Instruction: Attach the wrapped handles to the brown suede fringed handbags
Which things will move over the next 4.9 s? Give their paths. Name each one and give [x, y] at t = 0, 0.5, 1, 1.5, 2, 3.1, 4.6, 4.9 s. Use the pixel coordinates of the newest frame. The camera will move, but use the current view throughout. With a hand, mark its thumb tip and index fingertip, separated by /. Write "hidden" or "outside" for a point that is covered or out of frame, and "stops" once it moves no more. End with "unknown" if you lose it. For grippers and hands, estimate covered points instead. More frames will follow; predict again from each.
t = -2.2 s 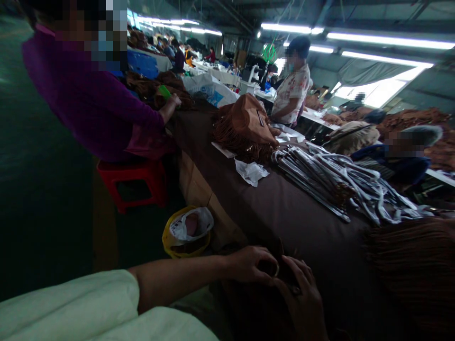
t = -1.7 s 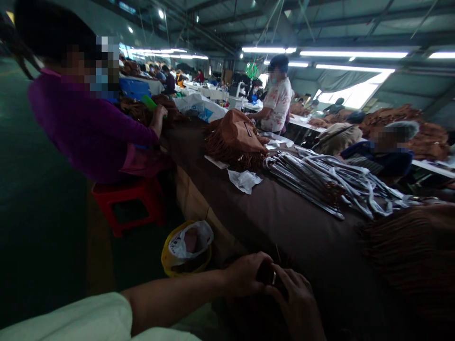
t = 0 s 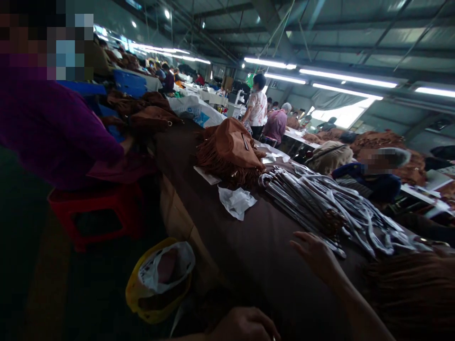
brown suede fringed handbag: [213, 317] [215, 311] [216, 305] [212, 326] [216, 323] outside outside outside
white-wrapped bag handle: hidden [291, 211] [307, 259] [313, 280] [331, 296] outside outside outside
right hand: [293, 240]/[295, 233] [295, 207]/[296, 204] [320, 258]/[300, 244] [270, 241]/[269, 234] [274, 263]/[277, 266] outside outside outside

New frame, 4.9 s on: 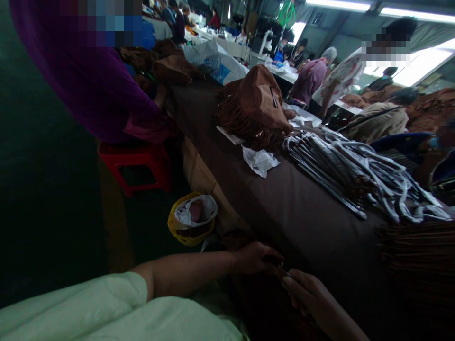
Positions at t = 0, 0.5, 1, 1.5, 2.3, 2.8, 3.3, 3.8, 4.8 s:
brown suede fringed handbag: [262, 298] [260, 297] [260, 297] [260, 294] [258, 296] [257, 299] [256, 300] [255, 300] [252, 297]
white-wrapped bag handle: [306, 303] [297, 302] [296, 303] [296, 302] [289, 302] [289, 307] [288, 310] [286, 306] [283, 305]
left hand: [280, 276]/[287, 261] [280, 269]/[285, 256] [279, 267]/[285, 255] [279, 266]/[284, 253] [275, 269]/[281, 258] [274, 267]/[281, 257] [273, 269]/[279, 260] [274, 269]/[277, 259] [270, 265]/[275, 257]
right hand: [283, 276]/[291, 295] [280, 270]/[289, 291] [281, 270]/[290, 289] [279, 270]/[288, 288] [274, 272]/[279, 289] [273, 274]/[280, 292] [274, 277]/[274, 286] [271, 273]/[278, 292] [272, 274]/[268, 278]

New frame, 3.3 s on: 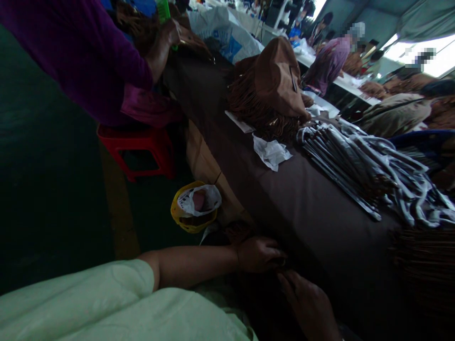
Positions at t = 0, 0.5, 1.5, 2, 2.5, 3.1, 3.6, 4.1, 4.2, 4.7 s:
left hand: [280, 267]/[287, 258] [281, 267]/[285, 257] [277, 262]/[282, 254] [277, 266]/[288, 259] [283, 276]/[293, 263] [283, 270]/[295, 259] [282, 273]/[294, 263] [286, 287]/[293, 271] [287, 288]/[292, 276] [285, 287]/[289, 275]
right hand: [282, 275]/[279, 282] [279, 272]/[284, 289] [280, 272]/[274, 274] [281, 278]/[275, 278] [283, 283]/[287, 299] [282, 273]/[287, 295] [285, 273]/[288, 296] [288, 277]/[293, 301] [288, 278]/[289, 299] [282, 285]/[290, 306]

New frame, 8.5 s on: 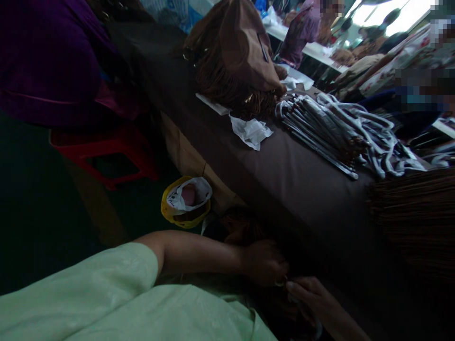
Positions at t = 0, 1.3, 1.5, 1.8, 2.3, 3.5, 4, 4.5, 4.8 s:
brown suede fringed handbag: [262, 292] [262, 293] [263, 292] [262, 291] [264, 283] [300, 297] [301, 317] [331, 320] [331, 309]
white-wrapped bag handle: [314, 322] [309, 325] [313, 321] [310, 321] hidden [354, 288] outside [419, 285] [384, 268]
left hand: [283, 283]/[279, 272] [276, 273]/[274, 269] [281, 281]/[277, 274] [284, 277]/[280, 265] [290, 293]/[291, 272] [337, 280]/[318, 259] outside/[349, 304] [377, 260]/[332, 235] [363, 249]/[324, 229]
right hand: [287, 279]/[292, 303] [282, 270]/[290, 290] [287, 278]/[296, 298] [291, 274]/[295, 291] [286, 278]/[283, 265] [384, 326]/[356, 301] [310, 280]/[309, 273] [343, 314]/[341, 302] [362, 326]/[370, 312]

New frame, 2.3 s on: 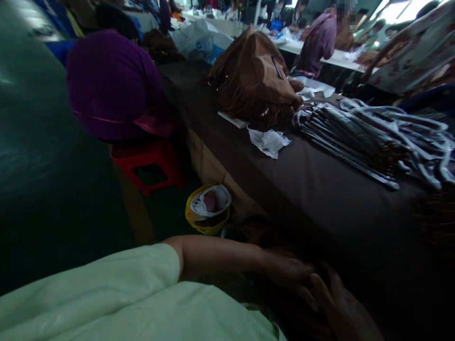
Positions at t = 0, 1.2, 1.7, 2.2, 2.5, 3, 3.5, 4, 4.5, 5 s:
brown suede fringed handbag: [284, 294] [324, 310] [326, 332] [361, 339] [361, 327] [379, 326] [387, 334] outside outside outside
white-wrapped bag handle: hidden [392, 308] outside outside [420, 280] [382, 252] [395, 261] [348, 257] [327, 254] [327, 261]
left hand: [314, 306]/[315, 285] [364, 290]/[342, 269] outside/[375, 312] [399, 261]/[351, 238] [385, 252]/[344, 234] [376, 240]/[337, 225] [370, 232]/[335, 218] outside outside outside
right hand: [309, 291]/[306, 278] outside/[402, 331] [340, 300]/[339, 292] outside/[382, 332] outside [430, 322]/[419, 291] outside/[454, 334] outside outside outside/[415, 337]

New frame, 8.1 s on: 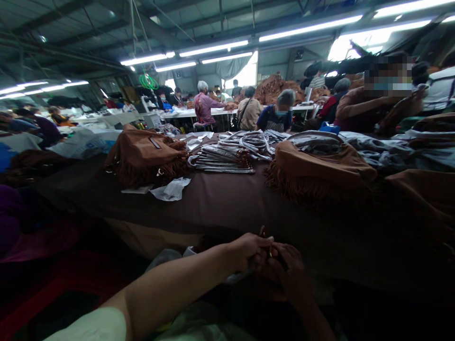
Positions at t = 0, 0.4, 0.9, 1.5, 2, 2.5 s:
brown suede fringed handbag: [259, 286] [258, 286] [253, 279] [251, 280] [248, 286] [247, 286]
white-wrapped bag handle: [199, 256] [198, 256] [195, 250] [197, 246] stops
left hand: [276, 237]/[274, 253] [276, 243]/[272, 253] [276, 232]/[268, 249] [265, 259]/[266, 263] [258, 257]/[256, 258] [256, 259]/[255, 258]

